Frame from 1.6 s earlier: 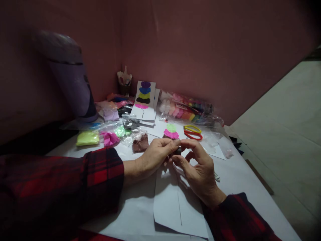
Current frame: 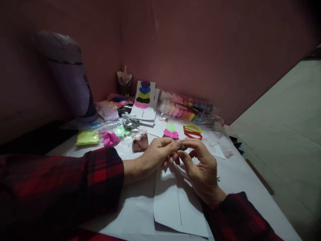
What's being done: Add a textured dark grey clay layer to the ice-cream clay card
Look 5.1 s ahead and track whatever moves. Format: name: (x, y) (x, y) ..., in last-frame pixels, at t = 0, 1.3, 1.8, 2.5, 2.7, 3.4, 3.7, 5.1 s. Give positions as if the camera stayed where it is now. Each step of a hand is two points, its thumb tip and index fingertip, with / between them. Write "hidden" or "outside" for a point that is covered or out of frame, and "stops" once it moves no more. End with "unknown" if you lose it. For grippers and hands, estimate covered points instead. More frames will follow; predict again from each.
dark grey clay piece: (182, 147) (190, 140) (186, 141) (175, 148) (175, 152) (171, 157) stops
left hand: (182, 139)/(179, 155) (190, 209)/(184, 214) (194, 209)/(182, 212) (185, 221)/(179, 218) (184, 219)/(180, 217) (187, 224)/(181, 218) (186, 223)/(181, 217) (182, 216)/(180, 215)
right hand: (178, 150)/(180, 145) (190, 142)/(189, 141) (185, 144)/(185, 141) (175, 148)/(175, 153) (175, 154)/(174, 150) (173, 157)/(169, 155) (181, 153)/(171, 148) (176, 159)/(165, 155)

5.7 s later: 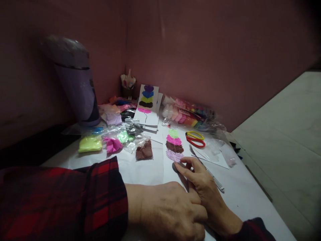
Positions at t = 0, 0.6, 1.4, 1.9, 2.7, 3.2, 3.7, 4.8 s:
metal fork: (208, 171) (208, 171) (208, 171) (198, 159) (179, 160) (191, 153) (173, 146) (172, 147)
left hand: (190, 236)/(188, 234) (190, 235)/(189, 233) (192, 235)/(185, 232) (193, 238)/(185, 233) (192, 172)/(197, 163) (190, 156)/(183, 160) (182, 146)/(177, 155) (177, 147)/(174, 158)
right hand: (184, 170)/(173, 163) (193, 170)/(176, 169) (202, 162)/(195, 157) (204, 162)/(201, 164) (202, 173)/(198, 158) (207, 174)/(205, 167) (190, 162)/(191, 175) (186, 164)/(188, 177)

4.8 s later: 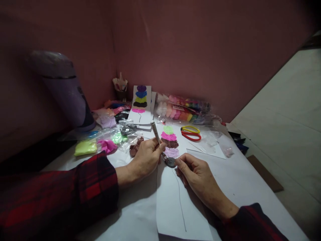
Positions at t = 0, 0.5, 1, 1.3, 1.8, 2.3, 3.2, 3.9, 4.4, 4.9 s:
metal fork: (160, 143) (158, 141) (157, 140) (157, 140) (153, 137) (160, 139) (161, 140) (158, 138) stops
left hand: (166, 143)/(163, 153) (162, 142)/(161, 150) (161, 141)/(160, 149) (161, 140)/(159, 148) (158, 136)/(158, 143) (167, 140)/(165, 148) (168, 143)/(164, 154) (164, 141)/(162, 148) (162, 137)/(162, 144) (165, 138)/(162, 146)

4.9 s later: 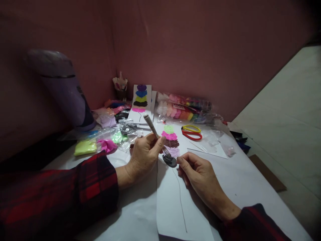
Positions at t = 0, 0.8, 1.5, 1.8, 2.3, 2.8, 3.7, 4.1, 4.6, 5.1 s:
left hand: (165, 137)/(162, 146) (167, 144)/(162, 156) (161, 142)/(157, 151) (159, 141)/(156, 148) (158, 136)/(156, 142) (166, 140)/(164, 149) (164, 140)/(162, 147) (161, 139)/(159, 145) (159, 137)/(157, 142) (163, 139)/(161, 149)

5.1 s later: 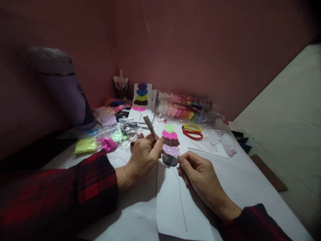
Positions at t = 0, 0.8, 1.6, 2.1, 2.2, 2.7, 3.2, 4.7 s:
left hand: (164, 138)/(161, 148) (165, 142)/(162, 151) (160, 140)/(157, 148) (160, 137)/(159, 142) (161, 137)/(159, 141) (164, 139)/(161, 147) (161, 139)/(158, 146) (162, 141)/(158, 150)

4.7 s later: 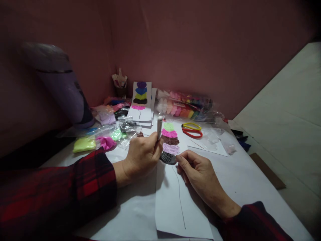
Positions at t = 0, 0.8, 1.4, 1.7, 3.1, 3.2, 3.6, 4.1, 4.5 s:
metal fork: (159, 134) (155, 134) (184, 147) (198, 141) hidden hidden (200, 145) (208, 145) (198, 147)
left hand: (161, 140)/(157, 149) (163, 137)/(162, 142) (185, 166)/(180, 157) (180, 195)/(179, 198) (177, 201)/(179, 202) stops
right hand: (176, 155)/(179, 167) (177, 154)/(180, 166) (185, 159)/(182, 165) (187, 149)/(186, 155) unknown

